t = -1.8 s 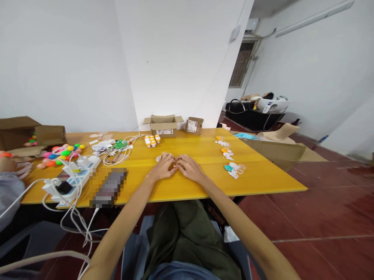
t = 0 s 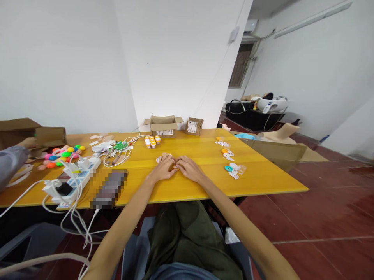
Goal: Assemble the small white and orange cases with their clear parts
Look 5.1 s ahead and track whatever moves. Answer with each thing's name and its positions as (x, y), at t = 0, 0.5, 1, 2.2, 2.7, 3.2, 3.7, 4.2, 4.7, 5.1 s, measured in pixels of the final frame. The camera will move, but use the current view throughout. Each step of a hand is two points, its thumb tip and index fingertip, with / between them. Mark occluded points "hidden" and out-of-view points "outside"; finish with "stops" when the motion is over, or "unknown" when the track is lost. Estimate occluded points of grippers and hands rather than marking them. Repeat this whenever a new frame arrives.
right hand: (175, 165)/(174, 168) (179, 163)/(176, 166) (179, 168)/(176, 164) (185, 159)/(187, 167) unknown

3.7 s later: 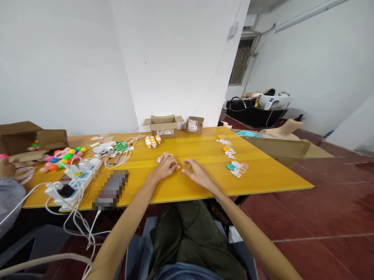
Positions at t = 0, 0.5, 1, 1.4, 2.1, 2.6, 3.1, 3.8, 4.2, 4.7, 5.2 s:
left hand: (176, 166)/(178, 168) (176, 166)/(178, 169) (176, 167)/(178, 169) (178, 165)/(178, 169) (176, 161)/(176, 165) (163, 154)/(166, 155) (156, 155)/(160, 151) (162, 159)/(160, 158) (163, 159)/(164, 155) (167, 162)/(172, 160) (164, 162)/(170, 156)

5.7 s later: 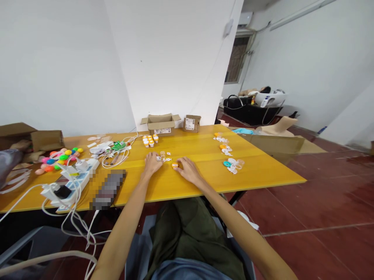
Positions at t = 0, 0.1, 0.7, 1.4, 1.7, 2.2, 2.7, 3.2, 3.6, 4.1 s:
white case lid: (158, 158) (158, 159) (169, 157) (176, 159) (177, 158) stops
left hand: (159, 161)/(159, 158) (159, 161)/(159, 159) (171, 156)/(172, 156) (175, 158)/(176, 159) (175, 159)/(176, 159) (176, 169)/(175, 167) (176, 167)/(174, 167) (177, 168)/(176, 165) (176, 169)/(177, 166) (177, 168)/(173, 170)
right hand: (174, 168)/(174, 165) (174, 168)/(174, 165) (173, 168)/(174, 165) (176, 159)/(175, 160) (178, 157)/(178, 159) (179, 157)/(181, 159) (177, 160)/(180, 162) stops

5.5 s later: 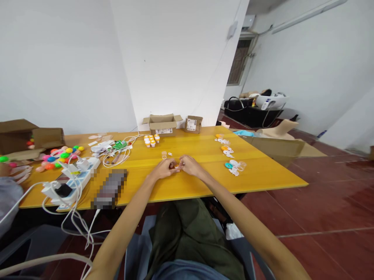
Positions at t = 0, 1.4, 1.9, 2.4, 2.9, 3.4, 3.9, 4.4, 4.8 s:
left hand: (179, 171)/(175, 169) (179, 171)/(176, 170) (178, 170)/(176, 169) (178, 170)/(176, 169) (178, 170)/(175, 169) (178, 170)/(174, 170) (178, 170)/(176, 168) (179, 170)/(178, 162) (179, 169)/(178, 163)

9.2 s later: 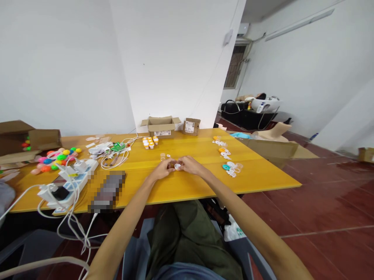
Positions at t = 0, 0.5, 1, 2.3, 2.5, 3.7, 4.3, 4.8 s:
right hand: (177, 169)/(174, 169) (178, 168)/(175, 168) (175, 169)/(174, 166) stops

